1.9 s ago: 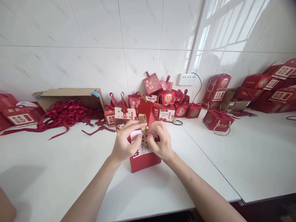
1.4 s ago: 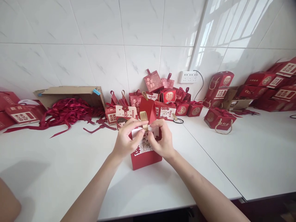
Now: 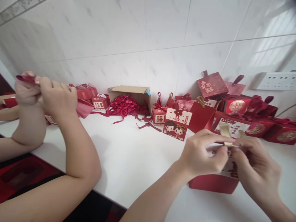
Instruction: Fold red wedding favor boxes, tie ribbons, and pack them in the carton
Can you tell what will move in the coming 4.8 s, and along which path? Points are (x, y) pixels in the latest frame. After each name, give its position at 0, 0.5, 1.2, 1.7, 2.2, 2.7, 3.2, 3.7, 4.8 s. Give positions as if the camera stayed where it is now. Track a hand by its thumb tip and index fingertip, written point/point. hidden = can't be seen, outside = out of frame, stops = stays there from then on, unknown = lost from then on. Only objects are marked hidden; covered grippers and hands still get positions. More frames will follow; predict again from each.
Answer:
red wedding favor box with gold ribbon loop: (217, 170) (216, 169) (213, 168) (213, 168) (216, 168) (219, 167) (219, 167) (223, 166) (223, 165)
left hand: (225, 147)/(237, 146) (222, 147)/(237, 141) (218, 146)/(232, 142) (216, 143)/(229, 140) (218, 141)/(229, 139) (217, 140)/(226, 138) (219, 141)/(227, 139) (217, 139)/(221, 135) (217, 139)/(209, 128)
right hand: (232, 146)/(230, 149) (236, 146)/(232, 147) (228, 145)/(227, 148) (229, 143)/(226, 147) (231, 143)/(226, 146) (229, 142)/(224, 145) (229, 142)/(225, 146) (228, 140)/(222, 141) (229, 143)/(227, 144)

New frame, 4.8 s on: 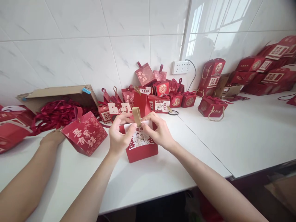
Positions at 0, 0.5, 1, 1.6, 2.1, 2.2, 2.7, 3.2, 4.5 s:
red wedding favor box with gold ribbon loop: (141, 142) (141, 143) (141, 144) (141, 144) (141, 144) (141, 143) (141, 144) (140, 144) (149, 121)
left hand: (136, 124)/(131, 118) (136, 125)/(134, 119) (136, 126)/(133, 123) (136, 125)/(134, 121) (135, 126)/(134, 123) (135, 126)/(133, 123) (136, 126)/(134, 124) (137, 126)/(133, 124) (141, 135)/(133, 113)
right hand: (143, 124)/(142, 126) (143, 124)/(142, 126) (143, 125)/(141, 126) (144, 124)/(143, 127) (143, 125)/(141, 126) (143, 125)/(141, 126) (143, 124)/(141, 126) (143, 125)/(142, 126) (166, 110)/(163, 108)

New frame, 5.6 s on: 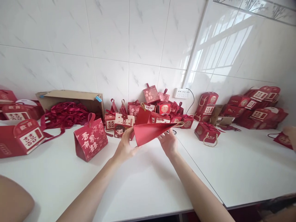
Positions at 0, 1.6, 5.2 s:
red wedding favor box with gold ribbon loop: (150, 133) (146, 133) (153, 138)
left hand: (140, 143)/(135, 128) (137, 133)/(141, 133) (141, 146)/(135, 133)
right hand: (169, 127)/(167, 127) (163, 128)/(159, 127) unknown

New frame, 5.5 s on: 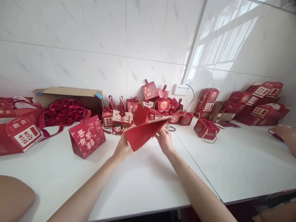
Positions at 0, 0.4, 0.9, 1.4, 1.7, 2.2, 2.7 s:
red wedding favor box with gold ribbon loop: (143, 133) (145, 126) (147, 125) (147, 130) (149, 130) (150, 128) (148, 127)
right hand: (160, 124)/(155, 127) (157, 124)/(155, 125) (159, 123)/(163, 122) (160, 127)/(165, 114) (162, 126)/(169, 112) (165, 124)/(167, 115) (158, 123)/(152, 125)

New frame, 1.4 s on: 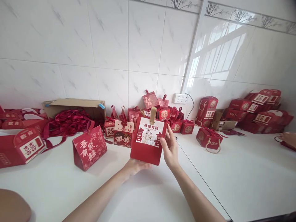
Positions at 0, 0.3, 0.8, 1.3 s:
left hand: (153, 164)/(153, 150) (156, 163)/(155, 153) (155, 160)/(150, 147) (150, 157)/(136, 136)
right hand: (162, 137)/(166, 124) (163, 136)/(169, 122) (166, 134)/(168, 125) (160, 133)/(154, 135)

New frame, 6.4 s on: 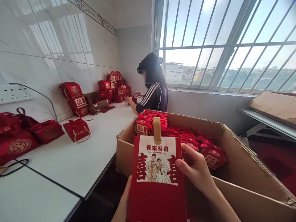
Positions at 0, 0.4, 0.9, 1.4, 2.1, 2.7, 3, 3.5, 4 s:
red wedding favor box with gold ribbon loop: (157, 180) (166, 166) (175, 139) (176, 140) (178, 141) (178, 136) (180, 142) (178, 138) (165, 130)
left hand: (139, 217)/(139, 171) (152, 190)/(144, 155) (160, 134)/(157, 127) (152, 157)/(154, 154) (153, 159)/(153, 154) (153, 158)/(153, 154) (153, 157)/(154, 154) (161, 128)/(161, 131) (159, 134)/(152, 131)
right hand: (171, 157)/(168, 153) (181, 142)/(175, 140) (182, 137)/(174, 134) unknown

